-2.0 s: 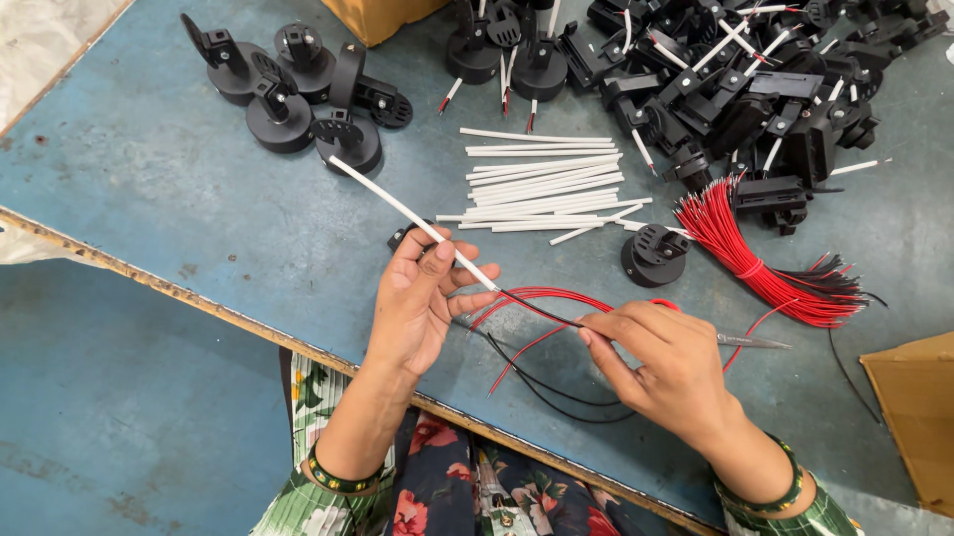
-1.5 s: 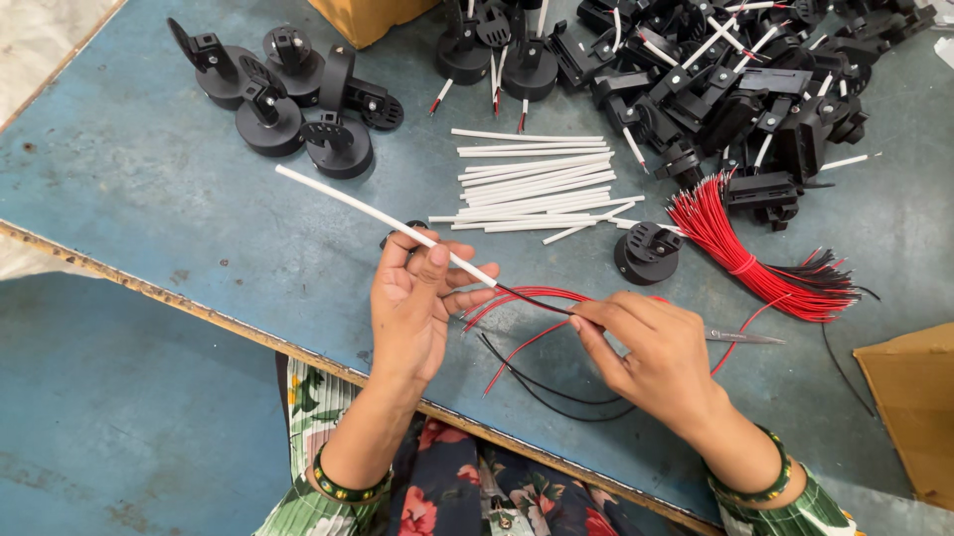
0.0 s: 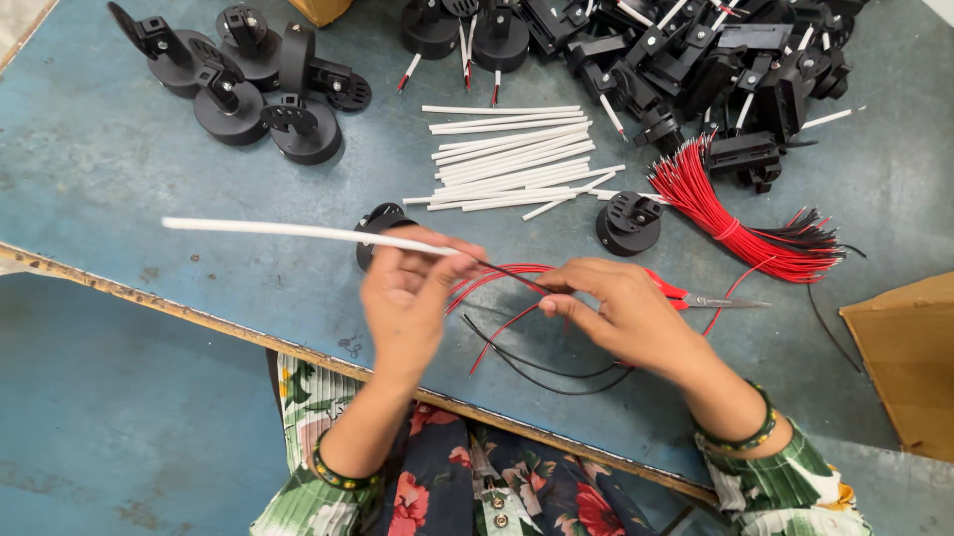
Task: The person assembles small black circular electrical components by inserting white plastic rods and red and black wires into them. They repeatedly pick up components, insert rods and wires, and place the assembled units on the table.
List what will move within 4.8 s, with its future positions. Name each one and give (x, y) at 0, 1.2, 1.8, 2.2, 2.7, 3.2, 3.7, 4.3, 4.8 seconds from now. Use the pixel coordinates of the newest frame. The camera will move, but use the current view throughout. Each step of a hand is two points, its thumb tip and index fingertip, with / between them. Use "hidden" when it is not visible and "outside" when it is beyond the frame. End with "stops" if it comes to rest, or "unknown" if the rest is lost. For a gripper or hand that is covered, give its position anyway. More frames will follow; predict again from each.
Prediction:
white plastic sleeve tube: (313, 232) (432, 241) (440, 247) (468, 263) (525, 298) (537, 288) (537, 289) (532, 295) (530, 295)
red and black wire pair: (520, 278) (534, 304) (533, 301) (548, 341) (613, 421) (604, 421) (605, 419) (481, 279) (496, 291)
left hand: (460, 258)/(442, 242) (519, 291)/(518, 280) (523, 295)/(523, 283) (537, 319)/(542, 312) (608, 389)/(613, 380) (477, 301)/(473, 261) (479, 292)/(477, 256) (464, 277)/(463, 275) (473, 288)/(474, 287)
right hand: (545, 306)/(539, 285) (533, 313)/(535, 312) (537, 310)/(535, 306) (561, 302)/(550, 267) (541, 306)/(520, 295) (551, 292)/(527, 281) (548, 292)/(526, 284) (538, 300)/(517, 291) (531, 305)/(530, 285)

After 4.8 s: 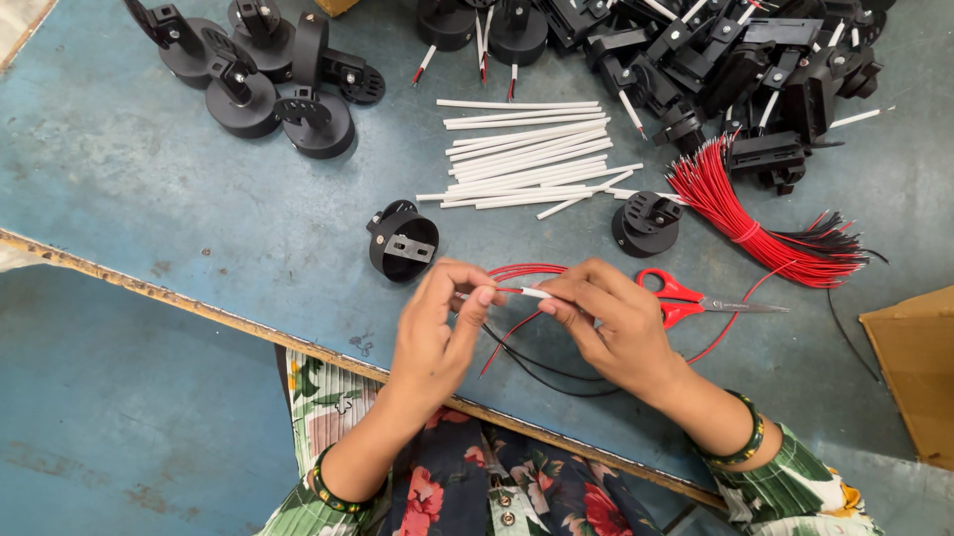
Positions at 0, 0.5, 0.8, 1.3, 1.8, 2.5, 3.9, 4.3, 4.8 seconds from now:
white plastic sleeve tube: (543, 295) (544, 299) (540, 302) (537, 309) (536, 310) (533, 312) (524, 322) (538, 320) (549, 295)
red and black wire pair: (508, 290) (508, 299) (507, 302) (505, 309) (505, 307) (502, 312) (497, 320) (480, 310) (456, 271)
left hand: (486, 288)/(486, 286) (468, 296)/(485, 284) (472, 299)/(502, 294) (478, 304)/(508, 301) (476, 312)/(484, 298) (481, 325)/(485, 302) (481, 317)/(483, 309) (459, 300)/(460, 300) (388, 288)/(338, 201)
right hand: (544, 305)/(543, 285) (556, 302)/(547, 294) (551, 309)/(544, 302) (549, 317)/(540, 309) (548, 317)/(540, 310) (542, 319)/(535, 309) (533, 332)/(523, 322) (534, 341)/(515, 309) (550, 303)/(541, 287)

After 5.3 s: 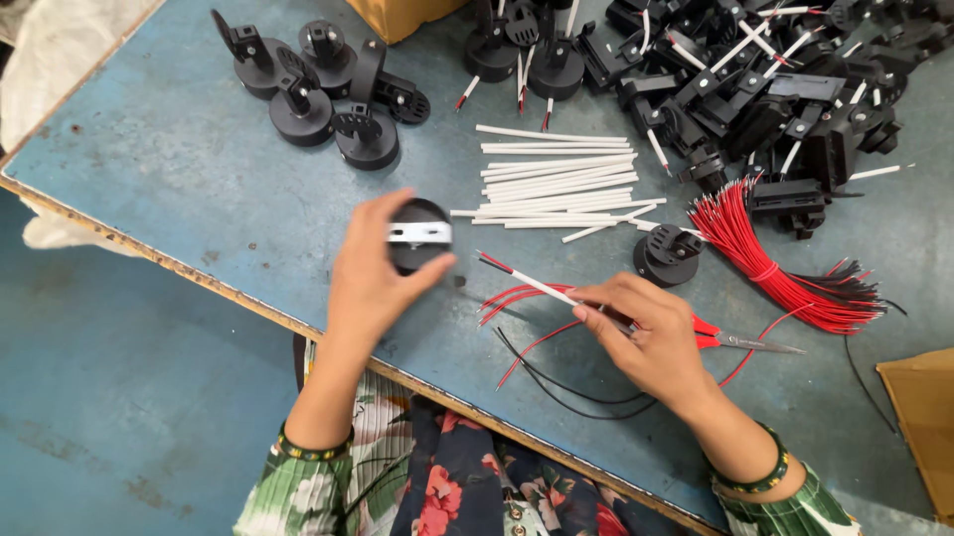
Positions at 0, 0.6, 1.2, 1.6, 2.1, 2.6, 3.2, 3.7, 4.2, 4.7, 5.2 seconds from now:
white plastic sleeve tube: (575, 304) (573, 335) (571, 333) (572, 326) (576, 321) (571, 324) (564, 317) (556, 315) (557, 326) (572, 309) (579, 320)
red and black wire pair: (496, 264) (483, 299) (484, 305) (490, 303) (497, 301) (498, 300) hidden hidden hidden hidden hidden
black round base with hinge and metal bracket: (417, 237) (417, 256) (434, 267) (441, 269) (448, 271) (453, 271) (472, 278) (492, 288) (509, 306) (508, 305) (525, 297)
left hand: (439, 261)/(409, 197) (367, 236)/(436, 230) (384, 247)/(447, 240) (399, 253)/(448, 244) (406, 254)/(457, 249) (411, 255)/(460, 252) (432, 267)/(477, 259) (474, 292)/(483, 259) (500, 318)/(494, 272) (542, 339)/(492, 263) (549, 322)/(514, 257)
right hand: (579, 311)/(574, 292) (586, 343)/(576, 326) (582, 341)/(573, 324) (586, 337)/(575, 317) (595, 335)/(582, 312) (594, 343)/(579, 316) (588, 333)/(571, 310) (569, 327)/(563, 307) (560, 329)/(568, 319) (582, 315)/(583, 302) (579, 337)/(585, 279)

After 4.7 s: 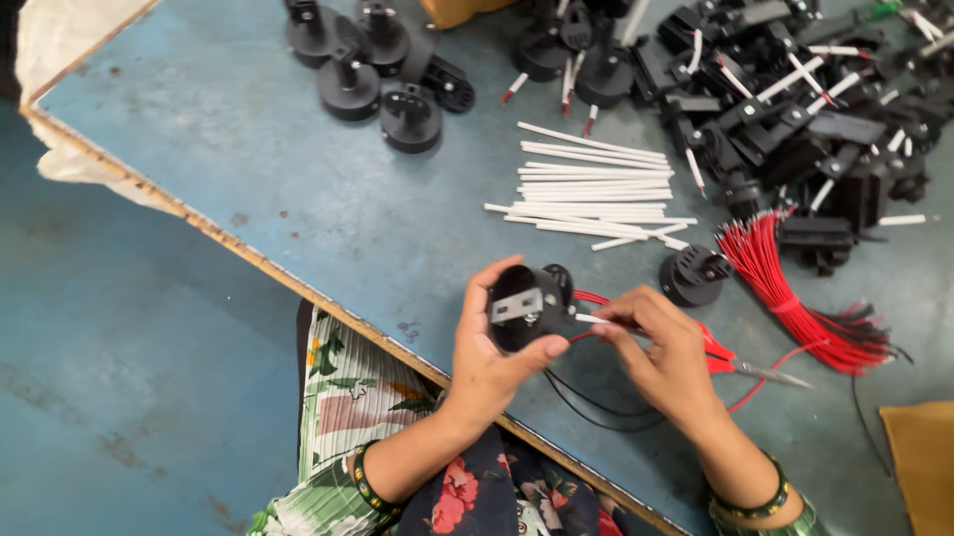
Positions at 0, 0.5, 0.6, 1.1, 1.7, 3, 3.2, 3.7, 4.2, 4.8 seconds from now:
white plastic sleeve tube: (590, 319) (600, 331) (609, 345) hidden hidden (581, 315) (582, 316) (593, 315) (588, 317) (597, 318)
black round base with hinge and metal bracket: (531, 307) (546, 301) (561, 311) (596, 344) (582, 357) (533, 332) (538, 334) (552, 333) stops
left hand: (564, 345)/(519, 263) (572, 329)/(540, 260) (582, 335)/(547, 268) (566, 420)/(551, 313) (562, 386)/(575, 347) (553, 370)/(523, 321) (560, 371)/(537, 324) (574, 368)/(552, 314) stops
right hand: (599, 326)/(602, 313) (594, 347)/(606, 290) (580, 364)/(602, 281) (626, 318)/(595, 309) (612, 310)/(577, 340) (593, 320)/(589, 313) (593, 319)/(589, 313) (599, 315)/(594, 310) (595, 315)/(590, 312) (606, 318)/(602, 311)

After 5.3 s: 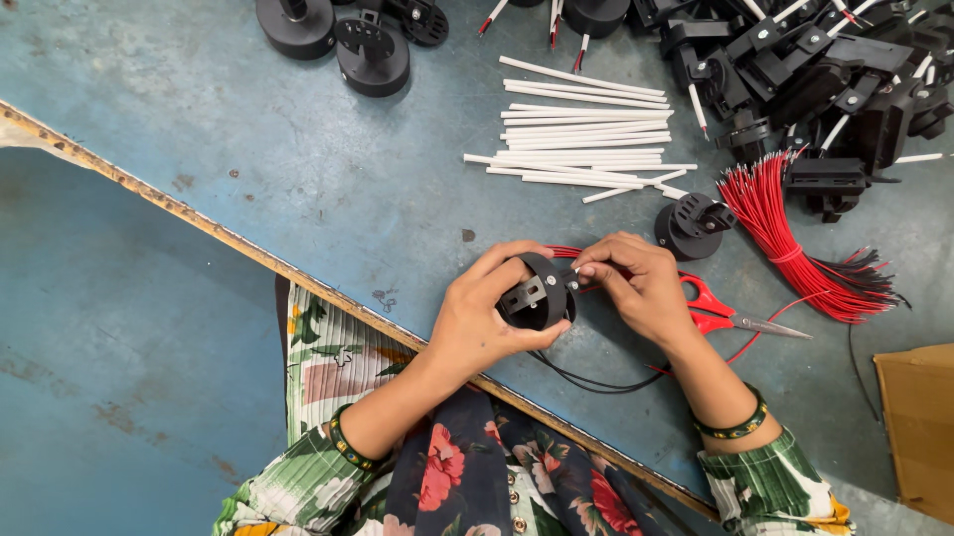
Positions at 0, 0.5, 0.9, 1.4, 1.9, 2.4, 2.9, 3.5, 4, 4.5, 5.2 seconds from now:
white plastic sleeve tube: (577, 271) (572, 270) (574, 261) (577, 268) (587, 268) (580, 277) (571, 250) (577, 254) (590, 257) (643, 252) (642, 254)
red and black wire pair: hidden hidden hidden hidden hidden hidden (663, 246) (660, 242) (669, 249) (679, 256) (680, 256)
black round base with hinge and metal bracket: (537, 292) (534, 289) (533, 283) (535, 287) (534, 289) (534, 291) (496, 276) (501, 283) (535, 283) (574, 275) (578, 273)
left hand: (559, 324)/(538, 282) (560, 319)/(517, 280) (559, 312)/(514, 273) (557, 321)/(537, 271) (557, 322)/(519, 284) (557, 324)/(519, 284) (522, 308)/(485, 265) (527, 317)/(500, 266) (565, 315)/(518, 274) (594, 330)/(560, 250) (587, 315)/(589, 267)
right hand: (586, 264)/(582, 265) (582, 266)/(574, 264) (582, 260)/(577, 259) (582, 264)/(575, 265) (587, 275)/(580, 262) (580, 277)/(576, 273) (648, 264)/(640, 238) (670, 241)/(665, 240) (612, 296)/(615, 220) (581, 310)/(588, 247) (575, 311)/(586, 267)

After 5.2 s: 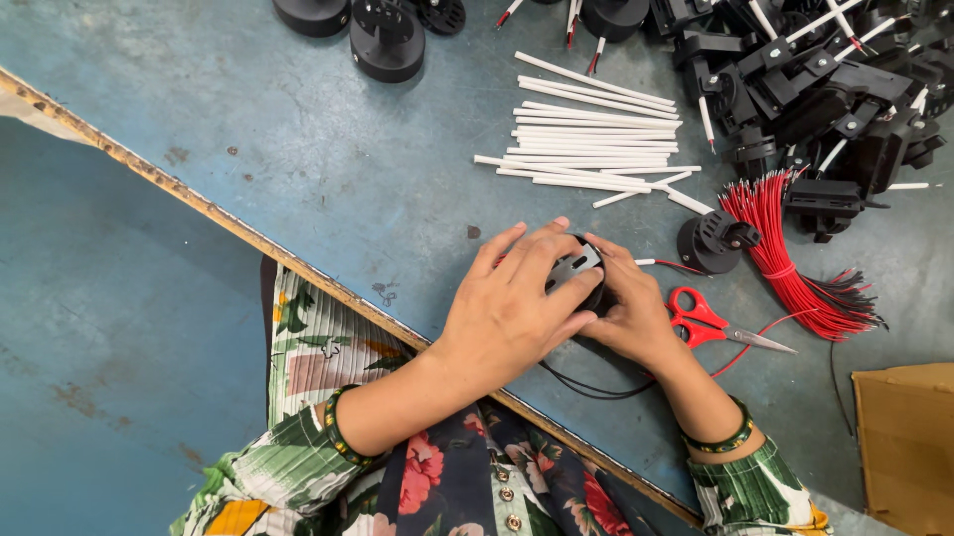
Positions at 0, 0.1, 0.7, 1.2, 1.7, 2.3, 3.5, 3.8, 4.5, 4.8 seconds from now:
white plastic sleeve tube: (641, 262) (642, 262) (625, 267) (632, 277) (547, 310) (531, 252) (539, 256) (547, 268) (525, 255) (513, 239)
red and black wire pair: (678, 266) (679, 267) (676, 270) (669, 278) (662, 287) (606, 269) (612, 270) (606, 278) (613, 262) (606, 275)
black round base with hinge and metal bracket: (575, 277) (575, 279) (568, 294) (566, 309) (543, 290) (463, 244) (472, 253) (478, 258) (455, 240) (433, 219)
left hand: (585, 320)/(592, 272) (581, 321)/(587, 280) (554, 318)/(561, 298) (552, 326)/(554, 319) (561, 379)/(553, 251) (491, 269)/(450, 188) (505, 280)/(461, 197) (513, 287)/(468, 203) (465, 256)/(444, 182) (437, 230)/(421, 169)
right hand: (567, 315)/(581, 271) (567, 315)/(581, 278) (557, 329)/(563, 266) (556, 348)/(559, 275) (539, 339)/(561, 271) (600, 285)/(604, 265) (622, 255)/(621, 264) (611, 252)/(608, 268) (610, 269)/(621, 253) (607, 287)/(607, 271)

